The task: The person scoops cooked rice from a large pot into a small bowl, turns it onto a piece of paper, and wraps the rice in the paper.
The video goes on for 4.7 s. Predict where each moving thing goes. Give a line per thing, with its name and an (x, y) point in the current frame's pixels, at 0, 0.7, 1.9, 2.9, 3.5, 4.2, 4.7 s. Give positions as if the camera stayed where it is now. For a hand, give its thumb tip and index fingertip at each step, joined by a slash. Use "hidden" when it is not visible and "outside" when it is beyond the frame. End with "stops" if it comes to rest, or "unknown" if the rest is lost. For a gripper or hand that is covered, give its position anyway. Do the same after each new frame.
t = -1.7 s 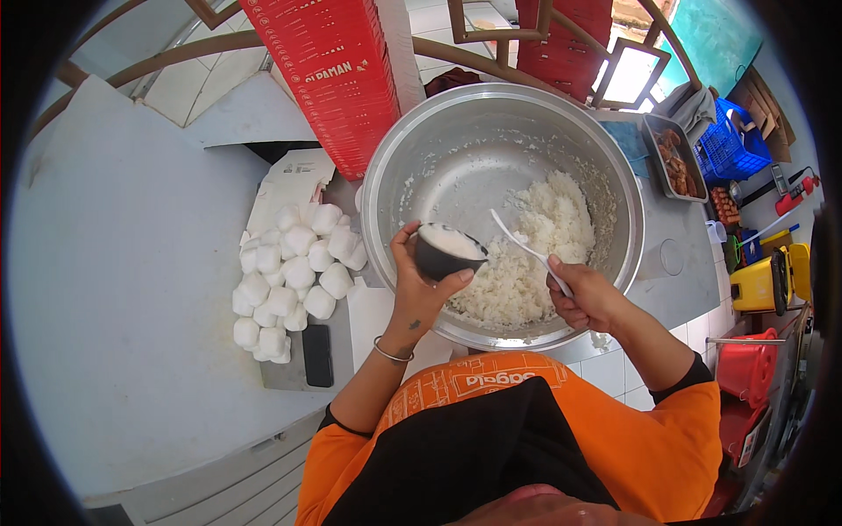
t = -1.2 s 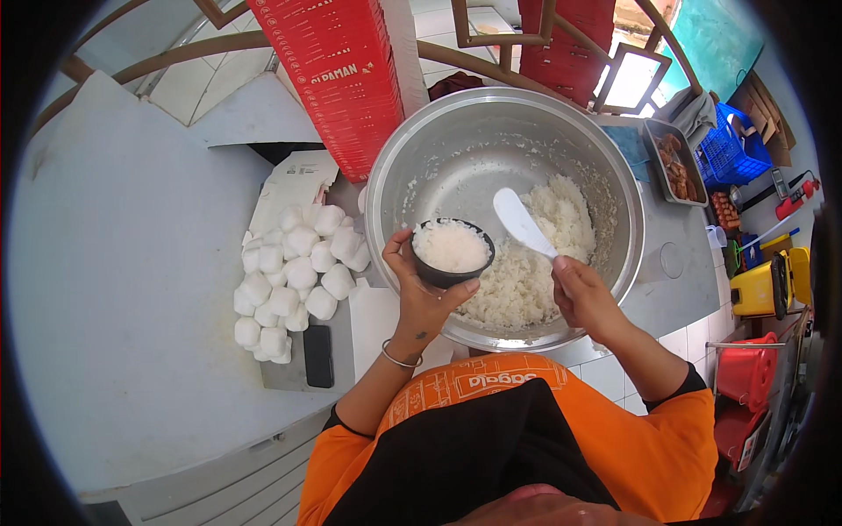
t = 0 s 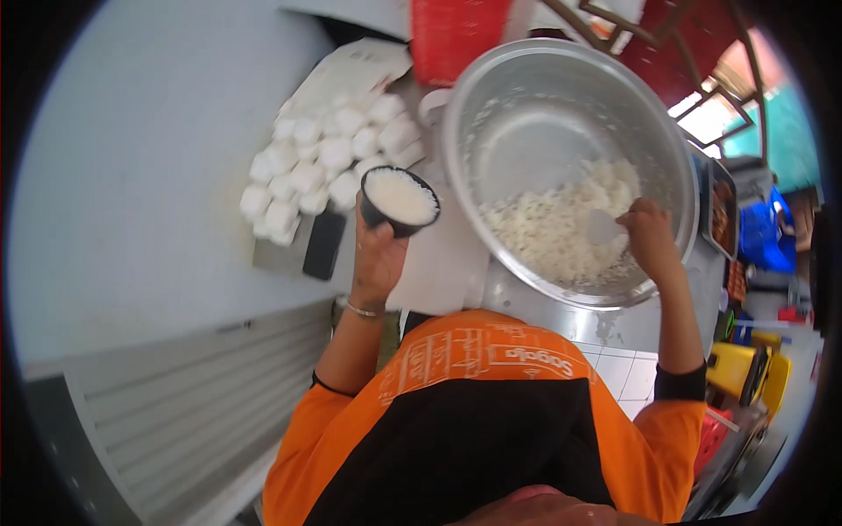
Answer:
small black bowl: (399, 204) (395, 253) (422, 255) (489, 270) stops
molded portion of rice: (400, 196) hidden (373, 251) stops
left hand: (395, 223)/(378, 178) (414, 276)/(391, 234) (390, 285)/(387, 251) (390, 299)/(398, 257) (378, 290)/(384, 284) (378, 287)/(381, 281) (373, 275)/(386, 264)
right hand: (635, 228)/(627, 218) (423, 278)/(419, 254) (427, 262)/(454, 234) (442, 290)/(467, 263) (455, 318)/(451, 310) (453, 302)/(456, 301) (459, 300)/(459, 297)

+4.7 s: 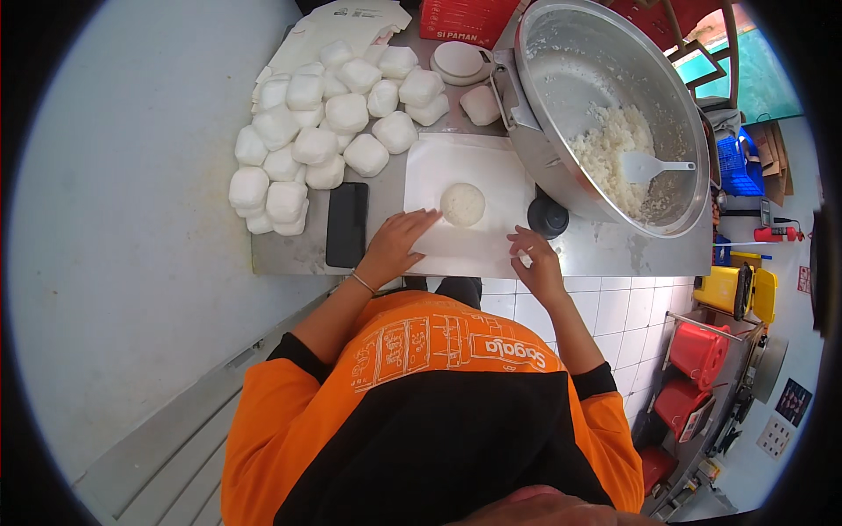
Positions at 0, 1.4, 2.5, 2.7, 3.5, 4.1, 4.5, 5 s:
left hand: (419, 242)/(435, 227) (415, 226)/(412, 226) (413, 227)/(412, 223) (411, 211)/(401, 224) (452, 247)/(468, 221) stops
right hand: (515, 254)/(517, 250) (503, 253)/(509, 243) (511, 245)/(517, 253) (512, 228)/(519, 246) (501, 194)/(508, 170) (483, 199)/(489, 189) (484, 199)/(485, 183) (483, 197)/(482, 160)

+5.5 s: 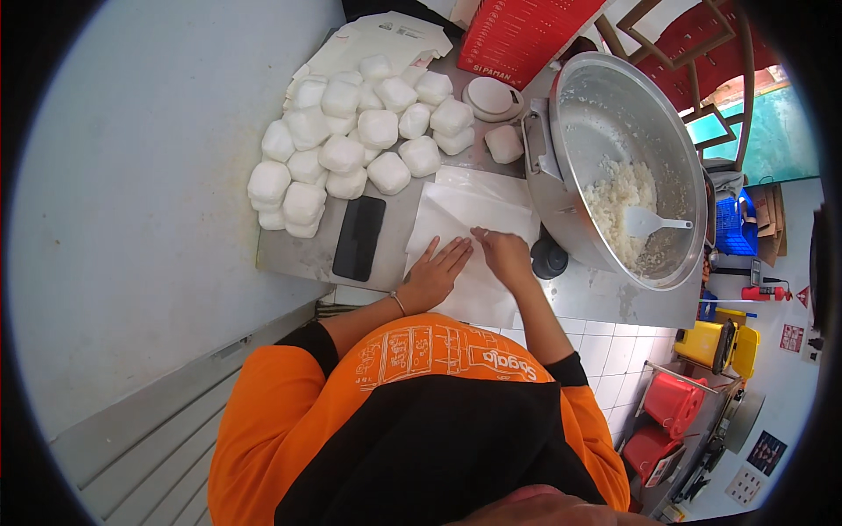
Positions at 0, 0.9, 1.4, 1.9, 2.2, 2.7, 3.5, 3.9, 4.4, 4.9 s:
white wrapping paper sheet: (467, 241) (470, 254) (471, 251) (467, 254) (467, 253) (470, 252) (471, 251) (470, 253) (467, 252) (486, 269)
molded portion of rice: (465, 251) (465, 251) (465, 251) (465, 251) (465, 251) (465, 251) (468, 250) (466, 253) (464, 252) (485, 269)
left hand: (452, 274)/(470, 248) (448, 268)/(467, 247) (447, 268)/(466, 246) (432, 261)/(446, 239) (433, 259)/(447, 240) (430, 247)/(441, 242) (441, 239)/(443, 232) (434, 252)/(440, 249) (441, 242)/(433, 235) (464, 264)/(460, 255)
right hand: (486, 242)/(478, 227) (518, 273)/(517, 258) (471, 279)/(475, 248) (479, 287)/(489, 257) (479, 286)/(487, 260) (492, 278)/(491, 260) (491, 266)/(499, 259) (488, 281)/(487, 270) (486, 263)/(496, 266) (497, 261)/(507, 272)

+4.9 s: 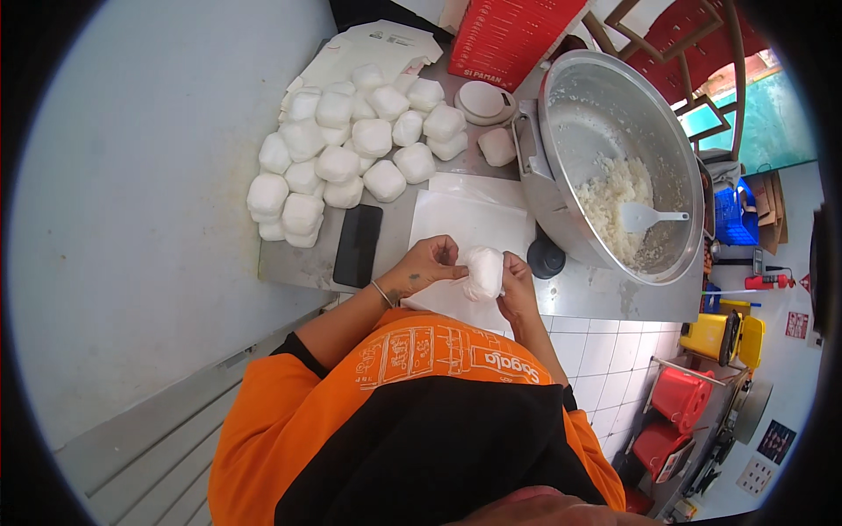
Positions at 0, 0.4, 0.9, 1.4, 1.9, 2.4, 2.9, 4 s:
small black bowl: (546, 258) (546, 258) (546, 258) (546, 258) (540, 260) (536, 273) (556, 282) (622, 153)
white rice paddle: (647, 217) (647, 217) (647, 217) (647, 217) (647, 217) (647, 217) (647, 217) (574, 221)
white wrapping paper sheet: (483, 272) (454, 269) (455, 278) (416, 166) (412, 150) (422, 149) stops
molded portion of rice: (483, 272) (454, 269) (455, 277) (416, 166) (410, 150) hidden hidden hidden
left hand: (462, 267)/(458, 259) (474, 264)/(472, 257) (468, 251)/(476, 260) (403, 146)/(404, 166) (405, 148)/(386, 141) (481, 256)/(479, 224) (523, 235)/(558, 229) (605, 139)/(597, 126)
right hand: (495, 263)/(505, 274) (478, 265)/(484, 271) (465, 271)/(472, 264) (509, 275)/(517, 270) (523, 275)/(541, 252) (533, 291)/(525, 246) (639, 236)/(624, 213) (591, 227)/(588, 224)

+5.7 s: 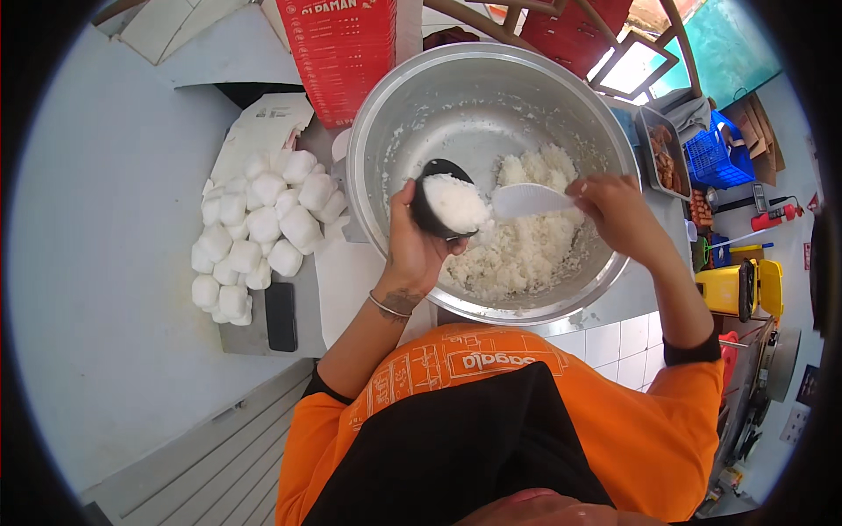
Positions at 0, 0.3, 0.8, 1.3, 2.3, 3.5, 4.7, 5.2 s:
small black bowl: (445, 200) (432, 199) (429, 198) (462, 207) (462, 215) (480, 230) (462, 218) (469, 228)
white rice paddle: (535, 201) (539, 201) (546, 201) (553, 200) (509, 243) (519, 256) (522, 243) (498, 237)
molded portion of rice: (455, 204) (441, 203) (441, 200) (487, 212) (478, 210) (491, 221) (460, 207) (472, 234)
left hand: (408, 177)/(453, 184) (384, 182)/(432, 174) (383, 177)/(435, 174) (453, 196)/(472, 199) (446, 194)/(477, 202) (496, 265)/(472, 192) (428, 188)/(480, 200) (445, 192)/(481, 213)
right hand: (572, 212)/(567, 201) (510, 167)/(512, 159) (488, 248)/(490, 242) (568, 197)/(570, 199) (549, 271)/(528, 254) (554, 285)/(534, 277) (565, 269)/(547, 250) (537, 263)/(519, 245)

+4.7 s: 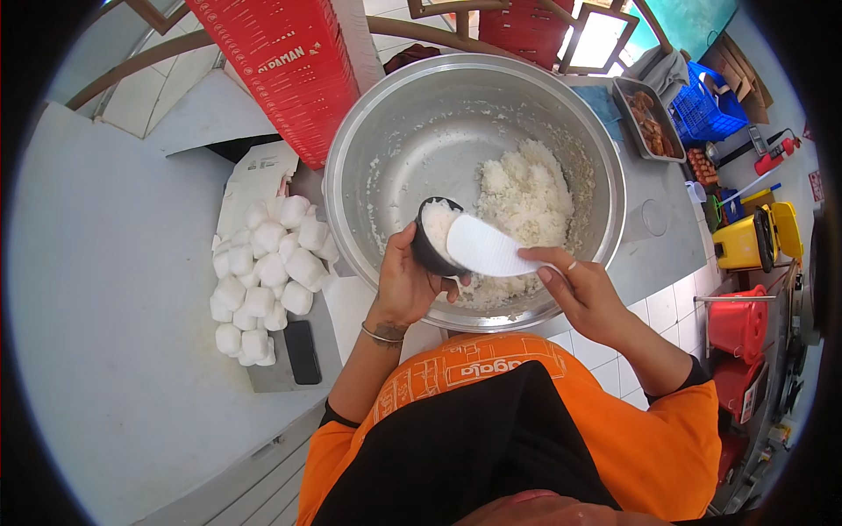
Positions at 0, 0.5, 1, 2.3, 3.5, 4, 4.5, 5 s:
small black bowl: (439, 238) (447, 247) (410, 235) (385, 312) (472, 316) stops
white rice paddle: (497, 252) (470, 252) (549, 236) (533, 246) stops
molded portion of rice: (439, 227) (455, 250) (418, 226) hidden (389, 309) stops
left hand: (401, 217)/(456, 216) (417, 218)/(460, 229) (351, 220)/(420, 201) (371, 351)/(360, 325) (380, 364)/(381, 349) (379, 353)/(380, 345) (374, 363)/(372, 347) (371, 361)/(371, 358)
right hand: (549, 268)/(529, 252) (518, 268)/(497, 253) (564, 221)/(568, 210) (387, 324)/(379, 286) (428, 354)/(422, 338) (418, 331)/(430, 335) (421, 356)/(415, 341) (417, 358)/(426, 349)

